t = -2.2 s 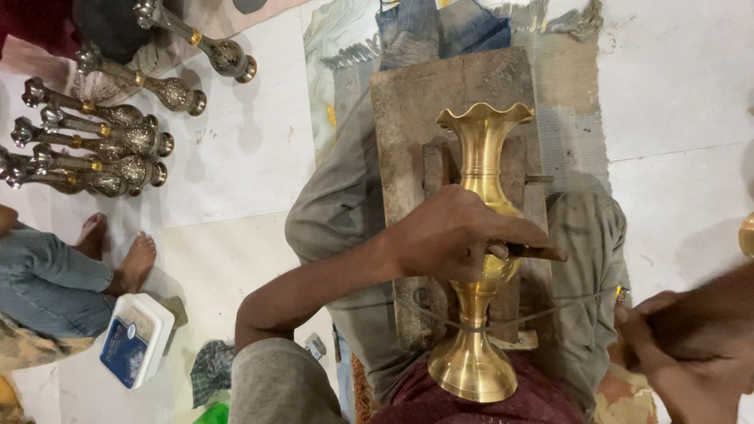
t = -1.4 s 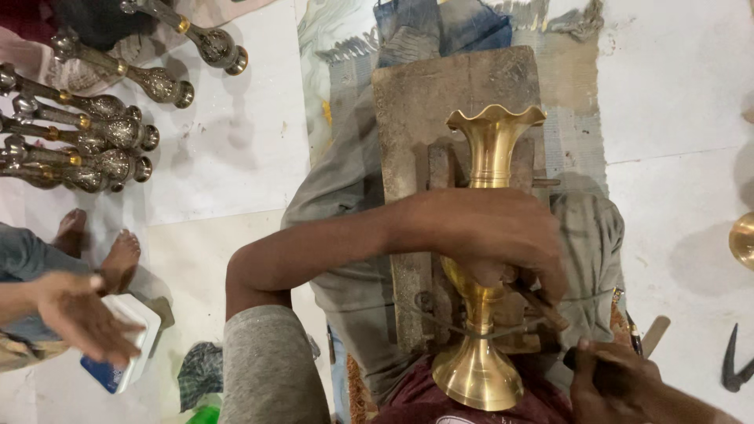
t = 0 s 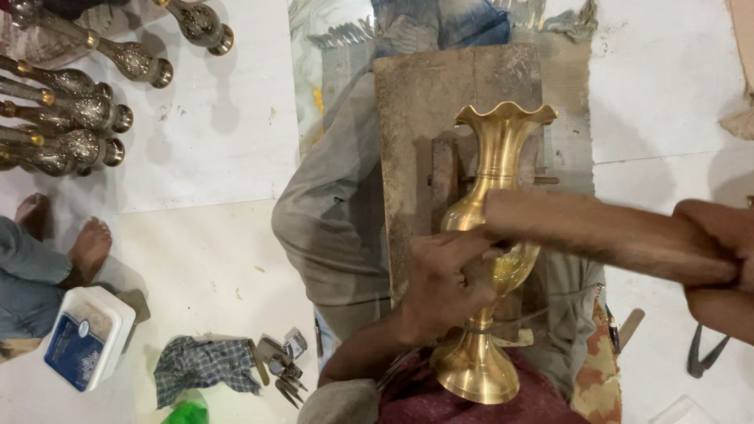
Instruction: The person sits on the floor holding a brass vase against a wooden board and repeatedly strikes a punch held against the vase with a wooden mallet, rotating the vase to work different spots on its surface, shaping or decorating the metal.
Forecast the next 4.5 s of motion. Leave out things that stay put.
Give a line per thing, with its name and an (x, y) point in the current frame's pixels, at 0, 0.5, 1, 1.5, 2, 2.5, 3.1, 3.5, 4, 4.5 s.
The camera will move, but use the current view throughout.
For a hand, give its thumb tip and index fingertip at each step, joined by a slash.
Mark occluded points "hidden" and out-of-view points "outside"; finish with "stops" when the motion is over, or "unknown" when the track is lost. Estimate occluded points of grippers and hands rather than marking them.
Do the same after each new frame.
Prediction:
wooden mallet stick: (613, 236) (572, 256) (687, 281) (602, 350) (591, 371) (622, 337) (701, 315) (698, 285) (654, 390) (608, 362)
small metal punch: (497, 244) (526, 241) (549, 255) (558, 298) (550, 315) (553, 243) (537, 247) (537, 256) (547, 308) (555, 319)
left hand: (491, 261)/(510, 224) (490, 254)/(530, 222) (505, 253)/(561, 241) (542, 272)/(561, 289) (542, 292)/(554, 299) (519, 258)/(565, 238) (519, 273)/(546, 234) (513, 266)/(546, 243) (543, 299)/(568, 310) (541, 286)/(566, 310)
right hand: (645, 268)/(658, 257) (539, 293)/(547, 282) (628, 311)/(639, 314) (596, 345)/(595, 354) (590, 354)/(583, 368) (565, 344)/(581, 338) (626, 302)/(646, 297) (628, 308)/(645, 297) (595, 347)/(607, 353) (578, 348)/(590, 353)

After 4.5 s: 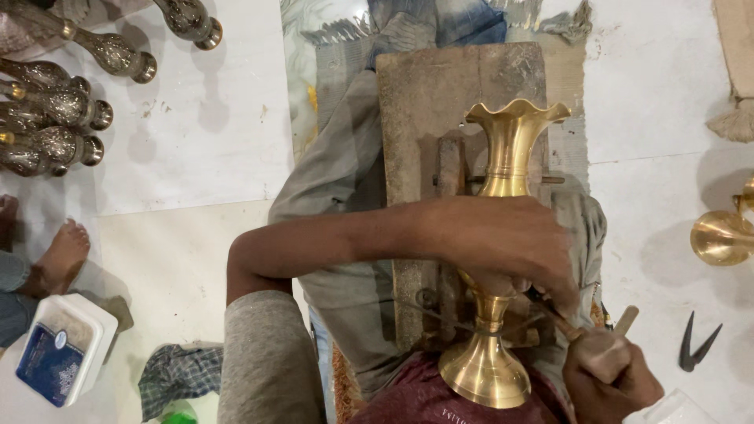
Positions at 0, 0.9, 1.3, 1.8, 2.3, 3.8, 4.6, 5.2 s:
wooden mallet stick: (603, 359) (712, 240) (712, 302) (686, 387) (627, 322) (637, 232) (652, 285) (668, 255)
small metal punch: (556, 318) (516, 248) (538, 263) (549, 291) (522, 264) (493, 250) (536, 263) (521, 249)
left hand: (541, 286)/(567, 309) (480, 268)/(517, 233) (527, 296)/(550, 251) (521, 291)/(559, 284) (500, 269)/(530, 247) (477, 248)/(495, 233) (523, 285)/(546, 249) (517, 279)/(522, 236)
right hand: (573, 346)/(585, 350) (626, 277)/(649, 288) (638, 323)/(652, 314) (618, 361)/(641, 349) (571, 330)/(595, 316) (686, 315)/(676, 257) (655, 339)/(677, 280) (693, 322)/(675, 260)

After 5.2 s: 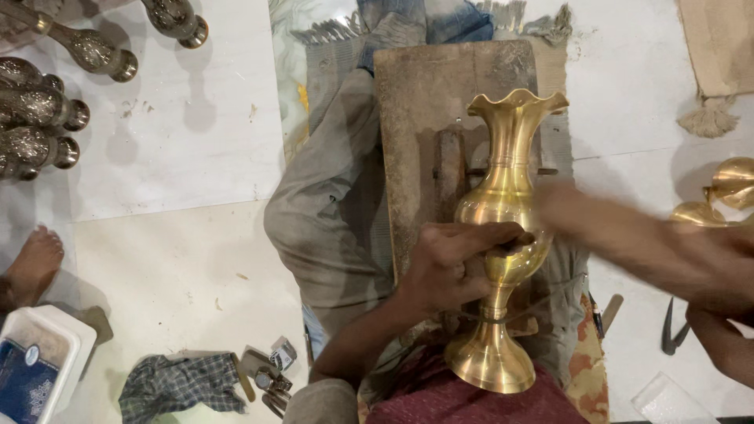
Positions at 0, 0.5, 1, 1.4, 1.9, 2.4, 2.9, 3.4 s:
plain brass vase with wavy rim: (503, 230) (503, 230) (495, 227) (482, 245) stops
wooden mallet stick: (648, 245) (566, 221) (489, 385) (491, 405) (604, 218) (563, 193) (609, 243) (612, 258)
small metal punch: (516, 241) (474, 246) (372, 229) (477, 194) (482, 222) (479, 225) (527, 226) (531, 234)
left hand: (512, 271)/(517, 228) (463, 243)/(464, 231) (384, 235)/(374, 217) (494, 215)/(486, 191) (478, 241)/(480, 206) (470, 249)/(482, 220) (488, 251)/(524, 208) (492, 244)/(540, 214)
right hand: (673, 307)/(655, 249) (644, 261)/(575, 201) (520, 376)/(517, 352) (516, 381)/(511, 357) (580, 263)/(587, 213) (633, 221)/(572, 158) (639, 285)/(637, 230) (638, 300)/(641, 242)

